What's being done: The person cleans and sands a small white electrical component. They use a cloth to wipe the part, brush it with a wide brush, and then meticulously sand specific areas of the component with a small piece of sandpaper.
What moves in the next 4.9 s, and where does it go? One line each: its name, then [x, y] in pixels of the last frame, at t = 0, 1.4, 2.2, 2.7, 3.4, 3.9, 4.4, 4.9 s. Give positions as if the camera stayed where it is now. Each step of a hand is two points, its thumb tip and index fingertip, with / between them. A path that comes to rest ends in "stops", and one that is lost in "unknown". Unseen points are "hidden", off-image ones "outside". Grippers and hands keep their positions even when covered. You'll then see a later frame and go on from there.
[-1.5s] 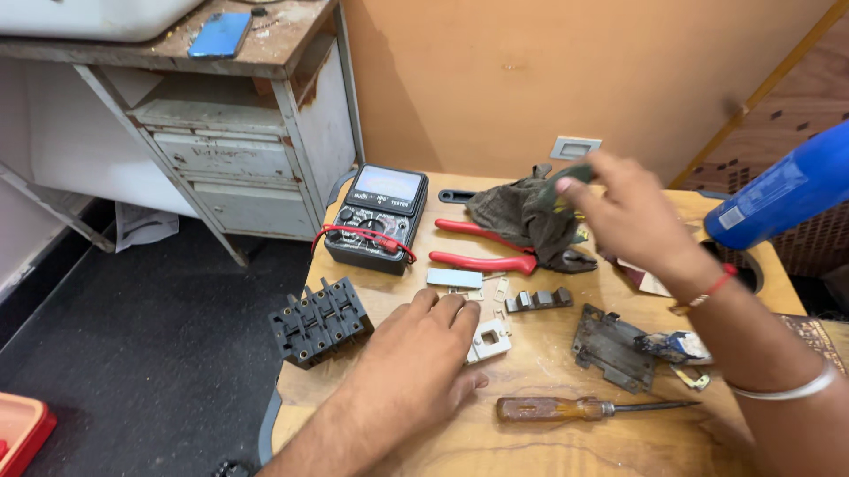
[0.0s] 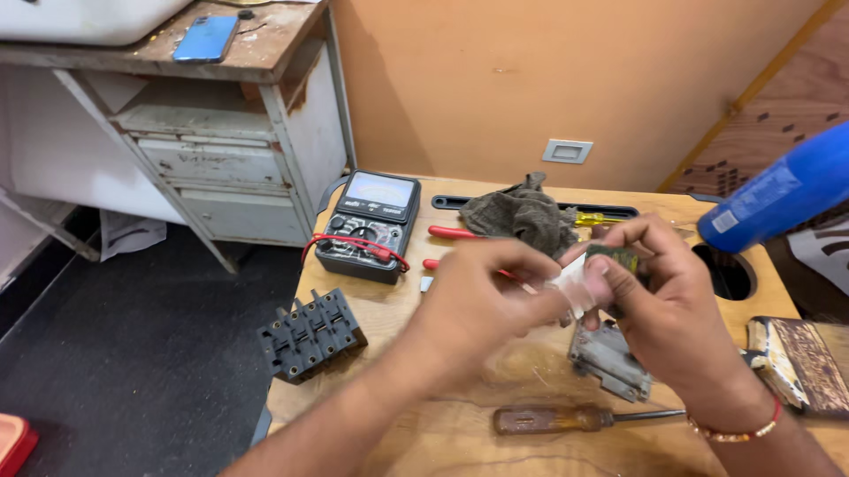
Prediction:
small white electrical component: [573, 285] [575, 267] [576, 304] [552, 318] [539, 321] [542, 317] [547, 321] [541, 316]
green abrasive sanding piece: [610, 262] [638, 261] [614, 274] [575, 285] [564, 305] [564, 301] [580, 285] [569, 305]
left hand: [571, 302]/[549, 294] [587, 309]/[551, 255] [542, 266]/[554, 252] [525, 262]/[573, 273] [514, 258]/[550, 280] [533, 261]/[555, 276] [536, 273]/[567, 285] [531, 266]/[557, 280]
right hand: [597, 259]/[600, 249] [657, 239]/[665, 217] [625, 254]/[633, 244] [591, 267]/[598, 259] [573, 272]/[577, 267] [582, 268]/[584, 269] [588, 263]/[589, 267] [578, 277]/[582, 277]

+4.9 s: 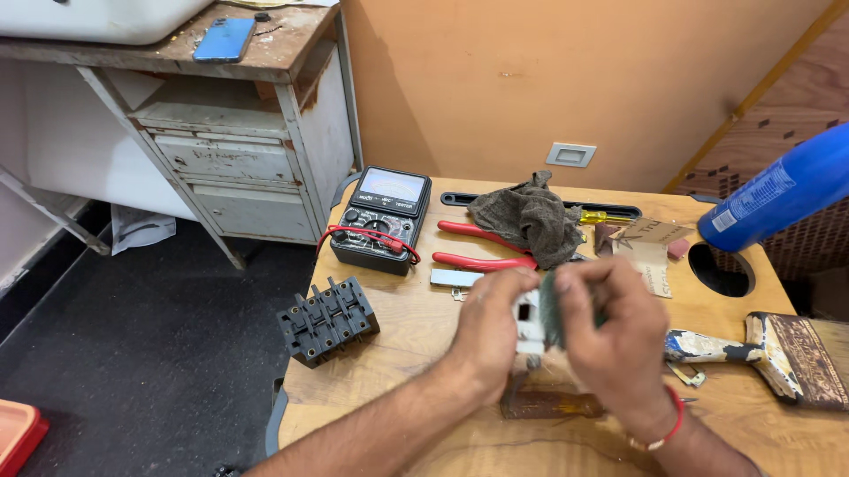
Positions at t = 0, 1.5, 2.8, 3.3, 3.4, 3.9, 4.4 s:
green abrasive sanding piece: [553, 310] [566, 315] [553, 340] [549, 359] [550, 346] [553, 354] [570, 319]
left hand: [520, 276]/[544, 289] [533, 284]/[555, 306] [538, 297]/[549, 294] [538, 285]/[552, 297] [536, 285]/[557, 307] [538, 285]/[551, 298] [540, 288]/[558, 316]
right hand: [560, 284]/[565, 285] [573, 284]/[586, 295] [565, 308]/[584, 321] [567, 313]/[588, 328] [564, 316]/[582, 325] [568, 313]/[585, 321] [576, 299]/[592, 312]

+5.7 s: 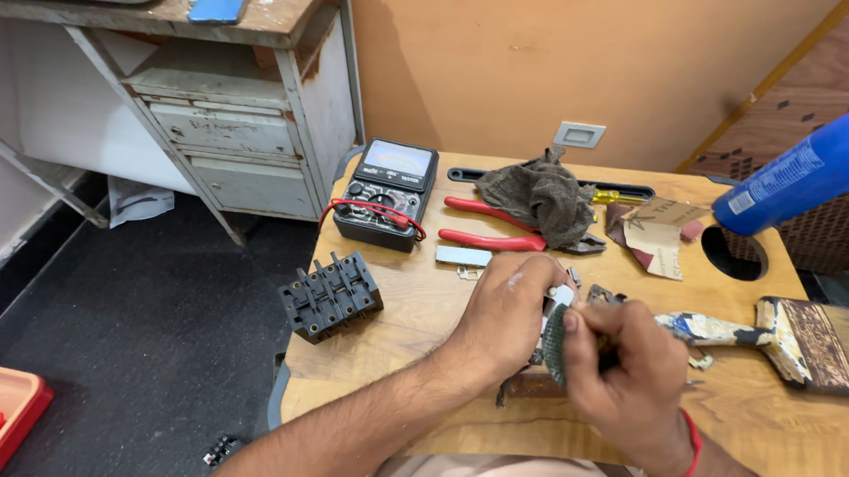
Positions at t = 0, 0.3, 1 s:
left hand: [560, 294]/[558, 286] [554, 288]/[556, 289] [550, 274]/[561, 284]

